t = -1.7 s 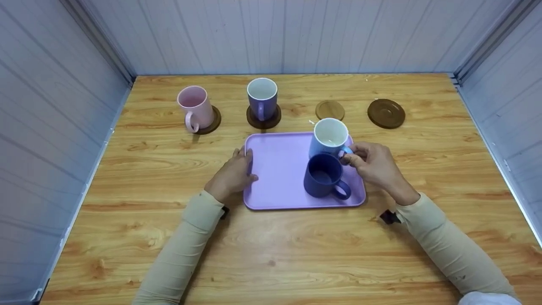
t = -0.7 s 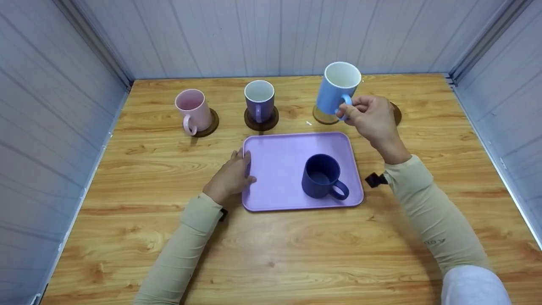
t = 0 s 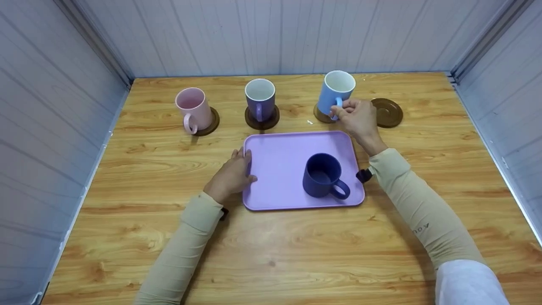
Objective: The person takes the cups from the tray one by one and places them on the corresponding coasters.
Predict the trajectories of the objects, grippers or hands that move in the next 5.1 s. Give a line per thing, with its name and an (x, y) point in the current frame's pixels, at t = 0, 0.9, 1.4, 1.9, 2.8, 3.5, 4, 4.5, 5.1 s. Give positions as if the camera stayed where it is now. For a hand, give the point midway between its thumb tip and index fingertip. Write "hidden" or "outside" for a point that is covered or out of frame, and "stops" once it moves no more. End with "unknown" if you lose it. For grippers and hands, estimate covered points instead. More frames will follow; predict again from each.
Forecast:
right hand: (329, 108) (325, 111) (325, 112) (326, 113) (327, 112) (341, 112) (342, 135) (344, 176) (337, 189)

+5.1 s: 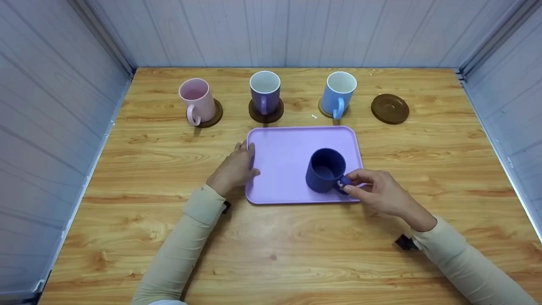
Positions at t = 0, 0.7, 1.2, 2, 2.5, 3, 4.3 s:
dark navy mug: (326, 170) (326, 171) (325, 171) (333, 147) (344, 123) (363, 92) (409, 75)
right hand: (341, 185) (340, 190) (340, 190) (347, 167) (360, 141) (380, 112) (416, 90)

